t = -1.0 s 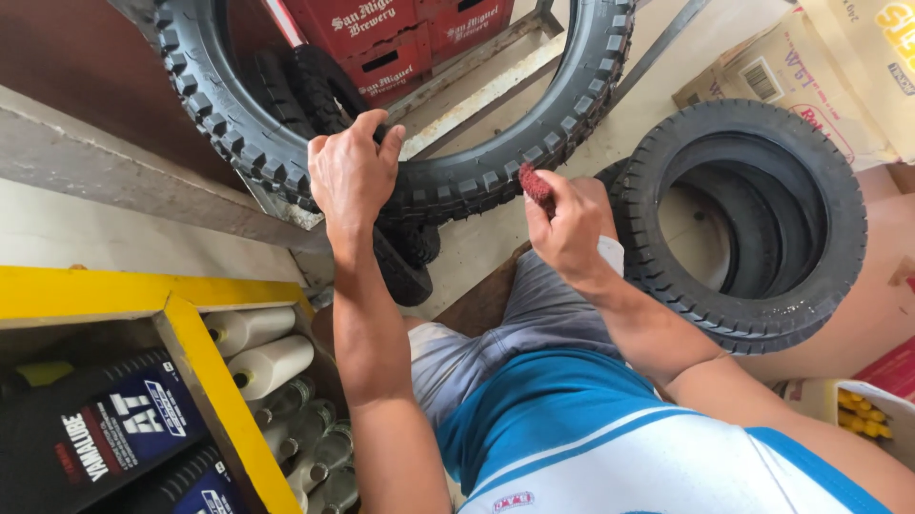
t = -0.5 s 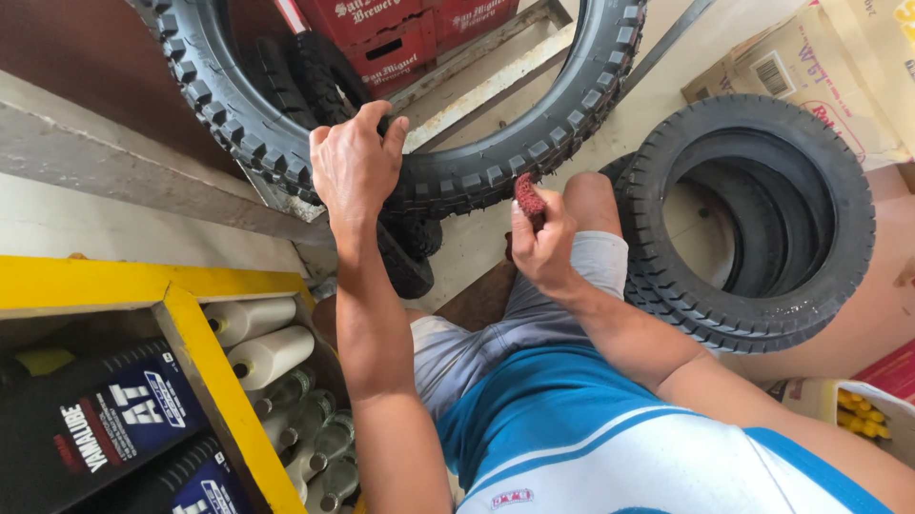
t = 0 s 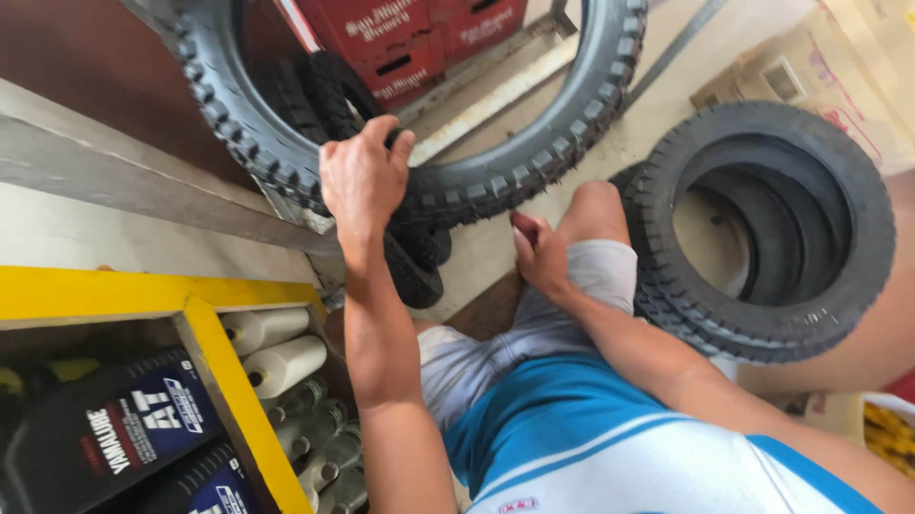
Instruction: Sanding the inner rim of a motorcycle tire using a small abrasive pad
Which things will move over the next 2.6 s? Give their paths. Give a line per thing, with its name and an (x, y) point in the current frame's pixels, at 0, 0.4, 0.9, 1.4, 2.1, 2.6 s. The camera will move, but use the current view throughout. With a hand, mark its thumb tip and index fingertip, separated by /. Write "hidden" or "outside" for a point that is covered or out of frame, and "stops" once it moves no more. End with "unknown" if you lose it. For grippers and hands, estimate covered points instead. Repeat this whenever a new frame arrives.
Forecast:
small red abrasive pad: (525, 226) (537, 191) (526, 217) (563, 172) (682, 107) (605, 142)
knobby black motorcycle tire: (410, 36) (407, 44) (411, 30) (428, 23) (435, 20) (425, 22)
right hand: (517, 230)/(523, 219) (520, 202)/(532, 184) (522, 230)/(528, 210) (550, 184)/(561, 168) (676, 108)/(684, 100) (605, 158)/(600, 148)

